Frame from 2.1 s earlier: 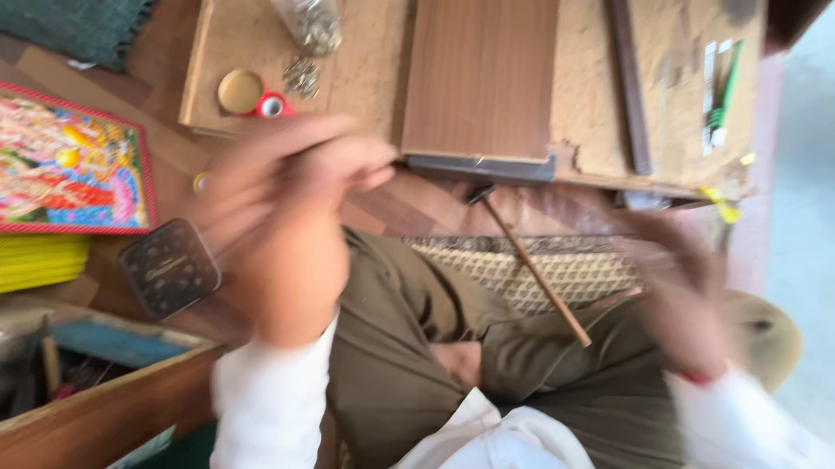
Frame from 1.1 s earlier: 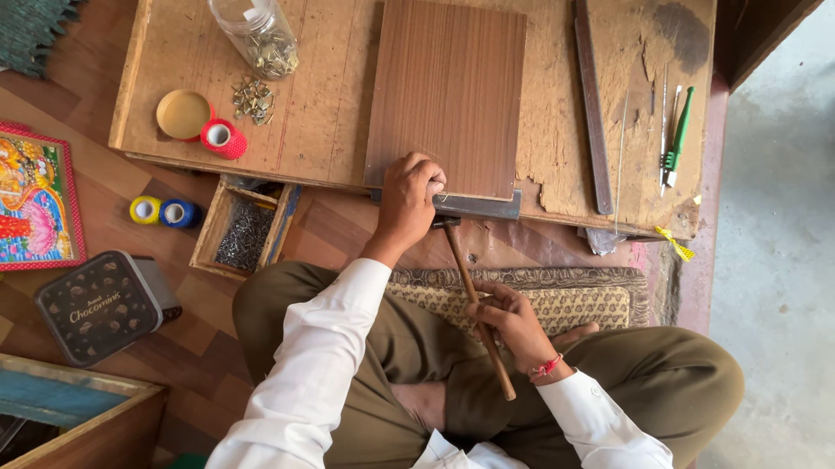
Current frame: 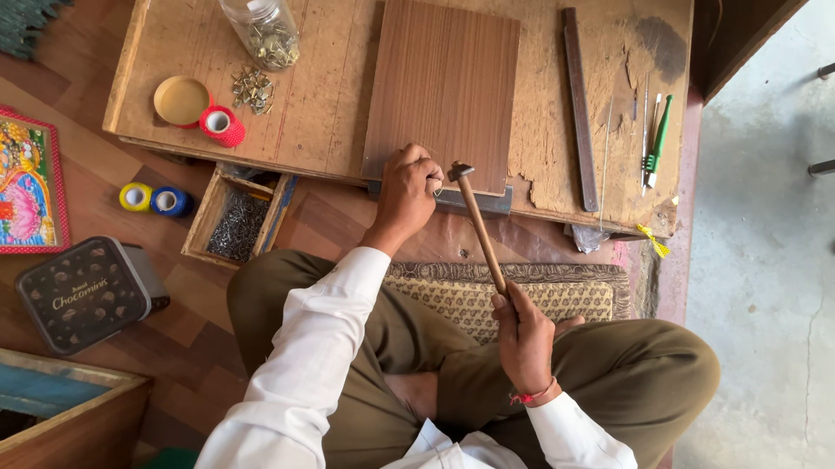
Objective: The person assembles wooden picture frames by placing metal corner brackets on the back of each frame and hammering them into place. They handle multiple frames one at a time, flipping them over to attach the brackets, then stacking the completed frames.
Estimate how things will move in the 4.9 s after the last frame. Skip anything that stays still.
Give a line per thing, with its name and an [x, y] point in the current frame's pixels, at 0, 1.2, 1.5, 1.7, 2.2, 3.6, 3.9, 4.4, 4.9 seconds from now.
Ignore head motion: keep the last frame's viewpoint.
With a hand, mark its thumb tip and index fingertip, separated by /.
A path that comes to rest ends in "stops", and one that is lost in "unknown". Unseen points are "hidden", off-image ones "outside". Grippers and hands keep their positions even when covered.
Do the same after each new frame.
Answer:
small hammer with wooden handle: [494, 267] [498, 256] [470, 264] [486, 273] [477, 270] [454, 307] stops
wooden frame with red goddess picture: [444, 95] [444, 95] [444, 95] [444, 95] [444, 95] [441, 103] [461, 68] [473, 111] outside
left hand: [436, 179]/[437, 181] [418, 174]/[419, 172] [421, 177]/[421, 176] [421, 178]/[419, 177] [419, 176]/[420, 175] [437, 187]/[439, 190] [429, 134]/[428, 138] [348, 105]/[346, 113] [398, 123]/[397, 128]
right hand: [501, 300]/[507, 283] [494, 299]/[497, 281] [471, 298]/[474, 285] [469, 307]/[471, 291] [464, 306]/[468, 290] [464, 308]/[447, 312] [486, 291]/[481, 275] [606, 162]/[593, 156] outside

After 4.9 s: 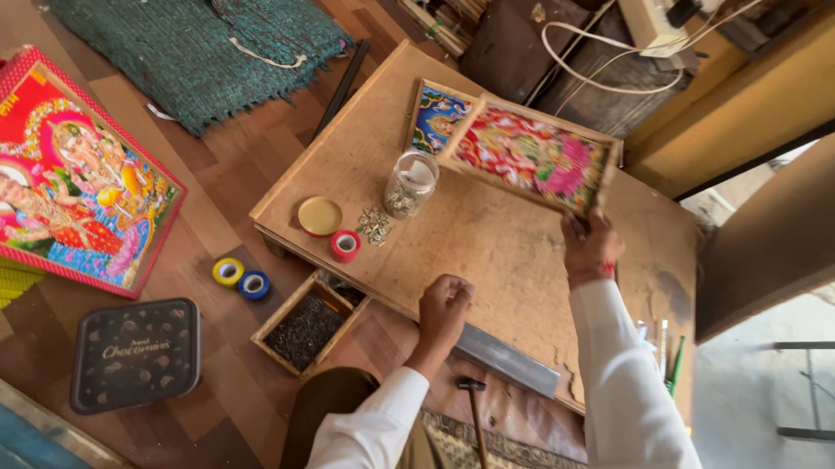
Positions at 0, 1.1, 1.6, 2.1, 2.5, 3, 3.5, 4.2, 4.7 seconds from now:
wooden frame with red goddess picture: [531, 154] hidden hidden hidden [495, 140] stops
wooden frame with blue goddess picture: hidden outside outside outside outside [592, 313] [521, 292] [511, 290] [511, 290]
right hand: [598, 200]/[590, 196] outside outside outside outside [636, 440]/[634, 423] [579, 433]/[572, 421] [563, 433]/[558, 419] [560, 432]/[555, 420]

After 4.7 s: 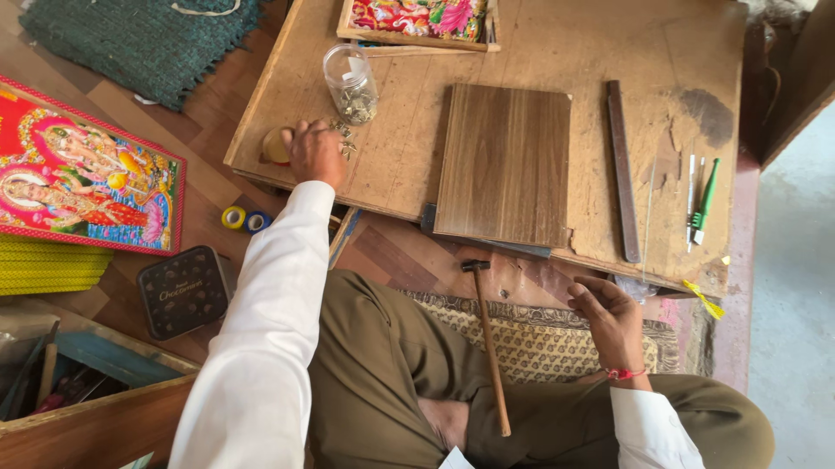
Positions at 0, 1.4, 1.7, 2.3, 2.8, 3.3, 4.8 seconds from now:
wooden frame with blue goddess picture: [504, 165] [537, 135] [530, 130] [548, 133] [544, 140] [552, 138] [551, 137]
small triangular metal hanger bracket: hidden hidden hidden [620, 59] hidden hidden [566, 75]
left hand: [337, 146]/[343, 145] [461, 128]/[443, 108] [464, 75]/[437, 56] [544, 86]/[550, 71] [545, 101]/[543, 99] [536, 98]/[547, 81] [540, 91]/[546, 84]
right hand: [580, 289]/[576, 280] [638, 166]/[639, 160] [653, 104]/[656, 99] [631, 67]/[638, 42] [594, 80]/[587, 77] [601, 78]/[578, 74] [587, 66]/[575, 63]

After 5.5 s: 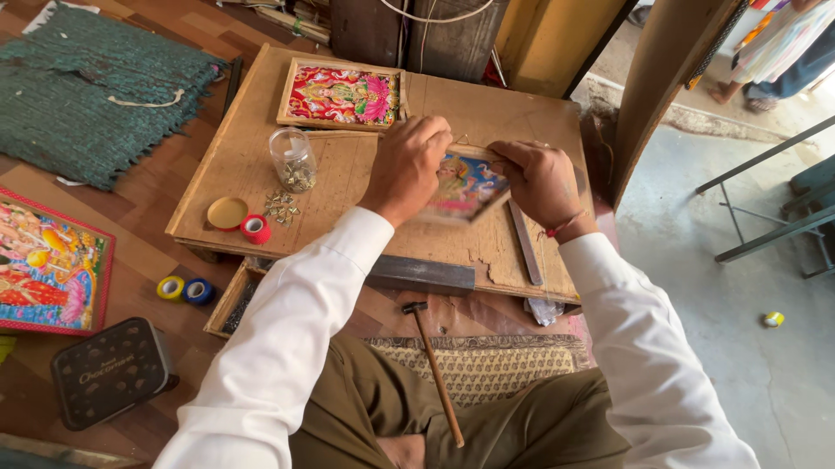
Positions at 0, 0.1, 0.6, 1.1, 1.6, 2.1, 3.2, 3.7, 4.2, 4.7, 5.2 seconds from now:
small hammer with wooden handle: [436, 374] [436, 374] [436, 374] [437, 372] [494, 366] [496, 351] [465, 338] [464, 334] [477, 324] [466, 334] [459, 341]
wooden frame with blue goddess picture: [457, 182] [459, 184] [423, 214] stops
small triangular metal hanger bracket: [437, 228] [435, 237] [425, 277] stops
left hand: [435, 151]/[445, 148] [427, 180]/[438, 175] [331, 267]/[333, 262] [246, 328]/[254, 320] [244, 312]/[248, 312] [407, 266]/[410, 266] [425, 275]/[426, 274] [426, 273]/[427, 275] [417, 270]/[419, 267] stops
right hand: [498, 168]/[491, 150] [490, 190]/[484, 175] [454, 275]/[450, 261] [426, 383]/[433, 355] [486, 378]/[501, 350] [491, 358]/[495, 346] [468, 377]/[474, 363] [474, 376]/[478, 358] [480, 371]/[487, 352] [474, 372]/[479, 357] [475, 369]/[478, 357]

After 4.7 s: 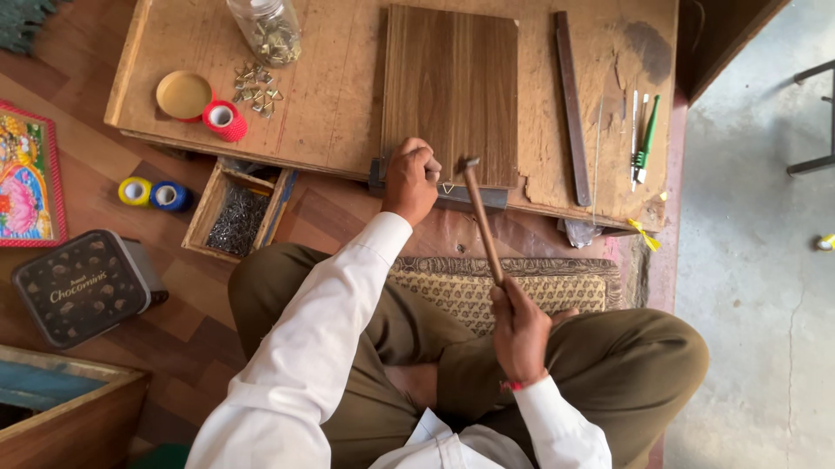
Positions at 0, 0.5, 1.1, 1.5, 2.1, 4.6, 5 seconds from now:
small hammer with wooden handle: [493, 259] [484, 268] [471, 303] stops
wooden frame with blue goddess picture: [450, 96] [450, 96] [456, 91] [517, 15] outside hidden hidden
left hand: [430, 170]/[432, 168] [429, 171]/[433, 168] [455, 158]/[459, 157] outside/[400, 6] [371, 108]/[375, 111] unknown
right hand: [495, 297]/[503, 280] [498, 296]/[503, 282] [482, 298]/[468, 290] [583, 190]/[573, 171] [584, 58]/[572, 61] outside outside

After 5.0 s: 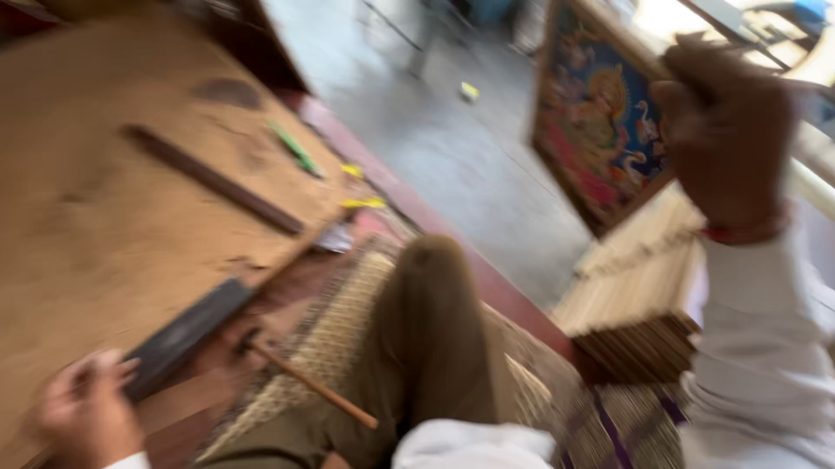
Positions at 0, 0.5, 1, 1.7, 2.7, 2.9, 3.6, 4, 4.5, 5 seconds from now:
wooden frame with blue goddess picture: [603, 115] [193, 183] outside [28, 270] [34, 301] [51, 289] [31, 298] [27, 295] [32, 295] [47, 272]
left hand: [111, 353]/[102, 352] [78, 287]/[40, 263] [41, 416]/[19, 412] outside outside outside outside outside outside outside
right hand: [670, 109]/[670, 87] [340, 152]/[329, 127] [47, 182]/outside [63, 182]/[27, 170] outside [10, 204]/outside outside outside outside outside

